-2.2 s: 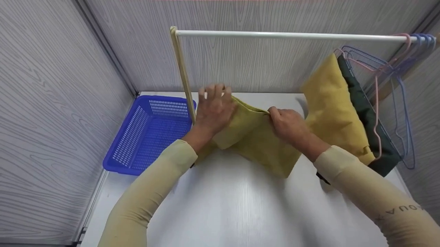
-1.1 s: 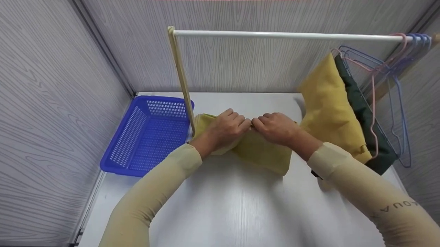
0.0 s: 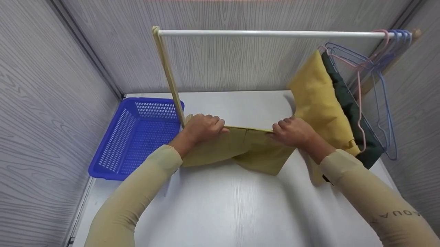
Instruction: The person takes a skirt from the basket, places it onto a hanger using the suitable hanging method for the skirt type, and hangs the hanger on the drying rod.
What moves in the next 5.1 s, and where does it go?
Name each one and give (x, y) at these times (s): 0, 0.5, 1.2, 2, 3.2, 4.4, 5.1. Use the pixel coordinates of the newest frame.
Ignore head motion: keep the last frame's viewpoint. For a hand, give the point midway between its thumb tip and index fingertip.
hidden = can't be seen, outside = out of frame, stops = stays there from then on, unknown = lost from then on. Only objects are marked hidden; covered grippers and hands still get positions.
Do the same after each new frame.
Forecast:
mustard yellow skirt: (241, 146) (240, 144) (244, 138) (250, 147) (269, 151) (277, 139) hidden
left hand: (219, 125) (209, 124) (208, 105) (235, 109) (231, 130) (203, 139) unknown
right hand: (271, 130) (276, 126) (289, 129) (240, 114) (257, 108) (287, 86) unknown

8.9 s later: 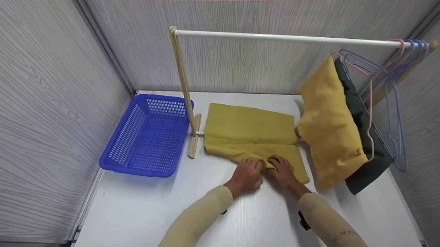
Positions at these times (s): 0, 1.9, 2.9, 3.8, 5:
mustard yellow skirt: (253, 141) (248, 152) (245, 150) stops
right hand: (264, 161) (271, 155) (266, 154) (270, 157) (389, 87)

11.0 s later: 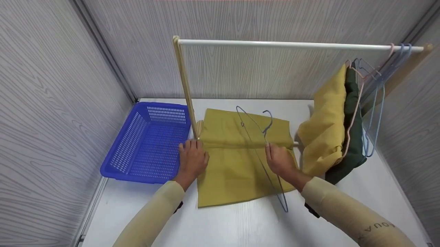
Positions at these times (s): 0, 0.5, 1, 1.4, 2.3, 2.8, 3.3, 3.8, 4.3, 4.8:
mustard yellow skirt: (245, 156) (245, 156) (245, 156) (245, 156) (237, 148) (232, 144) (237, 152) (241, 155) stops
blue wire hanger: (265, 152) (291, 151) (306, 152) (307, 154) (303, 149) (290, 146) (287, 147) (284, 147) (277, 156) (272, 159)
left hand: (201, 145) (235, 165) (275, 183) (274, 182) (254, 152) (247, 145) (262, 164) (283, 176) (263, 163) (264, 136)
right hand: (266, 146) (290, 145) (308, 147) (311, 148) (303, 142) (291, 135) (285, 137) (278, 136) (273, 148) (267, 156)

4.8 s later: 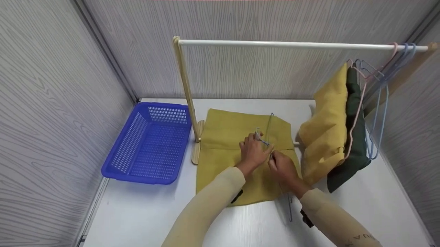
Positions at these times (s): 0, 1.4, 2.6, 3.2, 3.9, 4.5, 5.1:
blue wire hanger: (274, 159) (270, 161) (246, 157) (242, 155) (243, 156) (247, 149) (252, 142)
left hand: (265, 137) (265, 141) (244, 135) (239, 135) (241, 137) (244, 130) (245, 119)
right hand: (269, 157) (282, 157) (282, 157) (282, 157) (283, 158) (253, 153) (250, 146)

